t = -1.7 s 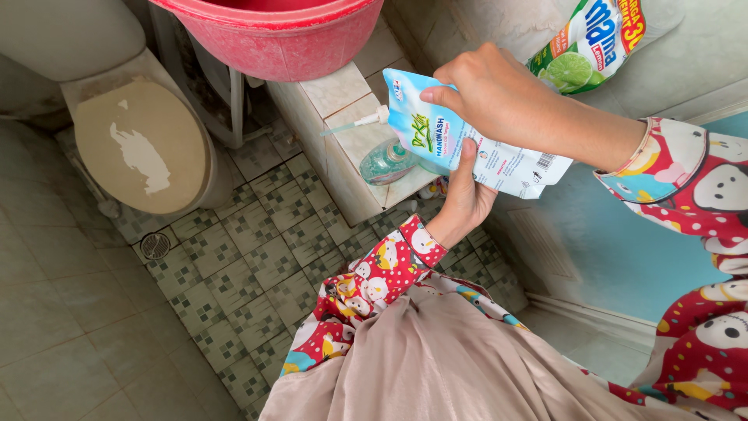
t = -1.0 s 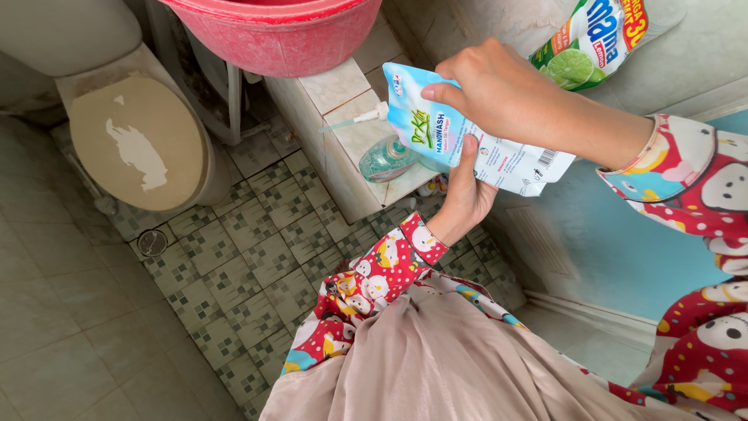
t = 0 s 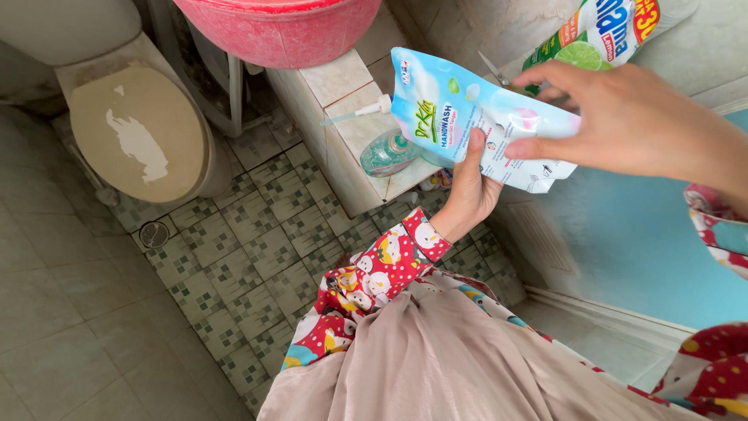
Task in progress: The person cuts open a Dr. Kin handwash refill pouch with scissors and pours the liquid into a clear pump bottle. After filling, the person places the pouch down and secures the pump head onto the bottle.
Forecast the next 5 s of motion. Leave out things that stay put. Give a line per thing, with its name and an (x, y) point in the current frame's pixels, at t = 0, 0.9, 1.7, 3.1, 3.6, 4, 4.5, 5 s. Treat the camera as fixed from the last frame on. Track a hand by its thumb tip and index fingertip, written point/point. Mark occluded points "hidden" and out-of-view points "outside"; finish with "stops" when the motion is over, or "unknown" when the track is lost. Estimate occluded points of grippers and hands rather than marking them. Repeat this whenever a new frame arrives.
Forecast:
right hand: (518, 154)/(525, 83) (534, 186)/(534, 102) (539, 179)/(535, 107) (543, 164)/(546, 105) (543, 161)/(539, 91) (545, 161)/(543, 99) (542, 163)/(544, 112) (543, 162)/(545, 114)

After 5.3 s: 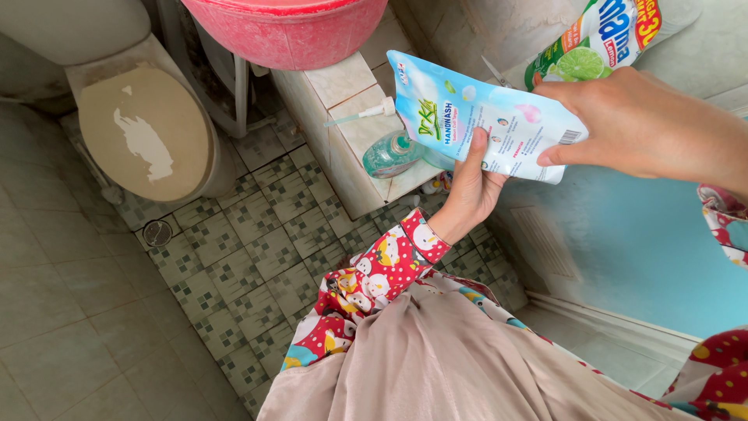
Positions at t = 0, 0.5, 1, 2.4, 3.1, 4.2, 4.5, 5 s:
right hand: (544, 163)/(547, 119) (545, 157)/(548, 119) (545, 155)/(543, 118) (531, 159)/(524, 117) (545, 154)/(530, 112) (538, 161)/(524, 111) (530, 164)/(528, 122) (524, 146)/(538, 118)

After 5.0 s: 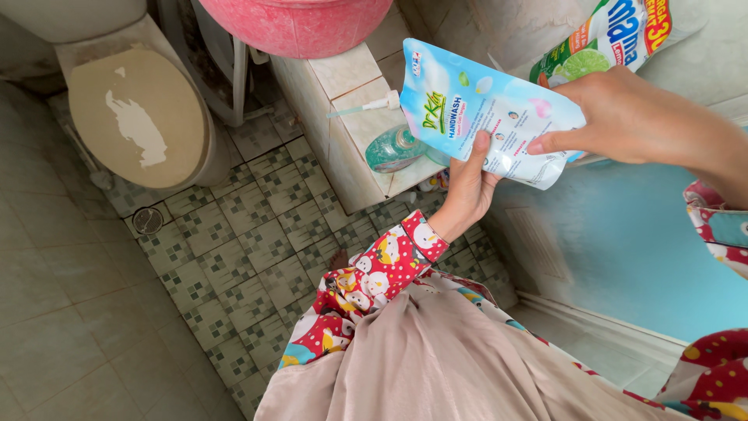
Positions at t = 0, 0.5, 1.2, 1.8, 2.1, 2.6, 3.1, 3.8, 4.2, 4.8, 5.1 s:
left hand: (481, 134)/(489, 115) (465, 134)/(483, 122) (470, 132)/(480, 119) (454, 132)/(477, 118) (451, 133)/(473, 118) (439, 132)/(463, 119) (438, 131)/(453, 119) (451, 136)/(463, 121) (448, 146)/(456, 133) (507, 181)/(494, 150) (513, 176)/(510, 156)
right hand: (532, 150)/(546, 123) (541, 144)/(550, 122) (541, 136)/(545, 114) (544, 138)/(548, 117) (543, 137)/(546, 118) (543, 131)/(548, 115) (536, 127)/(544, 111) (545, 130)/(542, 112) (536, 137)/(536, 124) stops

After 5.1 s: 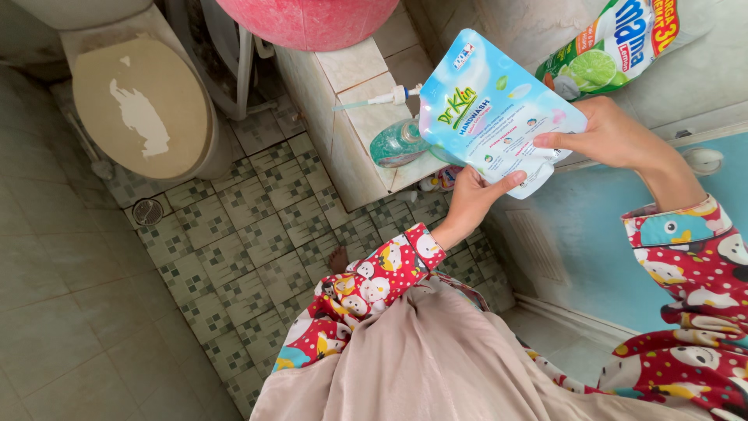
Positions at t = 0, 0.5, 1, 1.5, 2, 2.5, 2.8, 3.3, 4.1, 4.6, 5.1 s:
left hand: (518, 178)/(516, 157) (517, 172)/(515, 154) (512, 163)/(512, 156) (504, 160)/(503, 144) (495, 153)/(495, 140) (488, 148)/(488, 135) (482, 141)/(484, 126) (463, 136)/(475, 124) (458, 131)/(466, 119) stops
right hand: (543, 143)/(542, 134) (549, 157)/(545, 142) (554, 153)/(549, 141) (552, 150)/(543, 134) (551, 141)/(544, 127) (549, 140)/(545, 129) (548, 138)/(545, 125) (545, 137)/(542, 124) (551, 134)/(548, 121) (554, 135)/(547, 119) (560, 141)/(548, 122)

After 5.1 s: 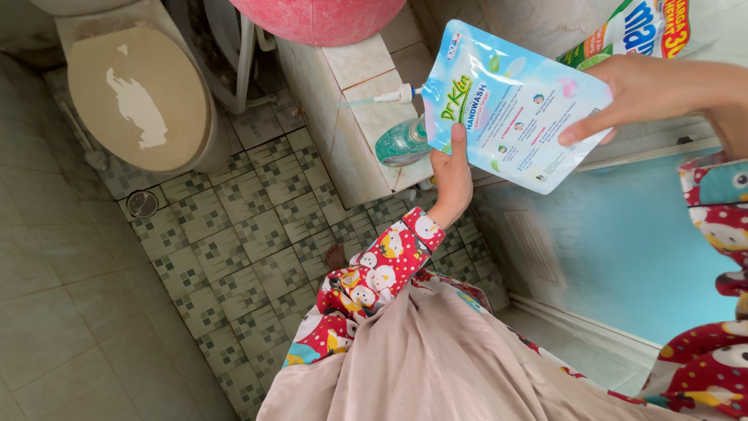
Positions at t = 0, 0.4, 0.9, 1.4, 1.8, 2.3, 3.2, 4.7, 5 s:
right hand: (566, 144)/(553, 125) (516, 117)/(523, 98) (514, 113)/(518, 96) (517, 114)/(521, 96) (517, 121)/(517, 103) (508, 117)/(510, 103) (482, 103)/(496, 87) stops

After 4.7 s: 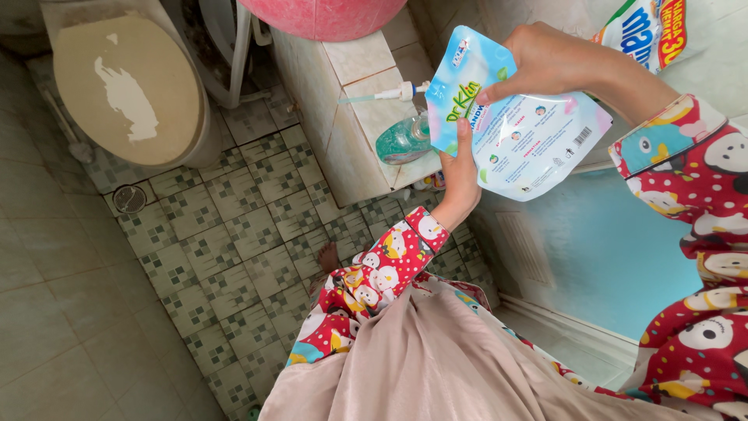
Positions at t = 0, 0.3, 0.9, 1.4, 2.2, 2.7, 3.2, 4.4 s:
right hand: (488, 103)/(502, 91) (483, 102)/(503, 87) (486, 108)/(495, 99) (477, 98)/(487, 85) (473, 93)/(484, 81) (471, 95)/(485, 81) (462, 105)/(482, 85) (459, 99)/(470, 92)

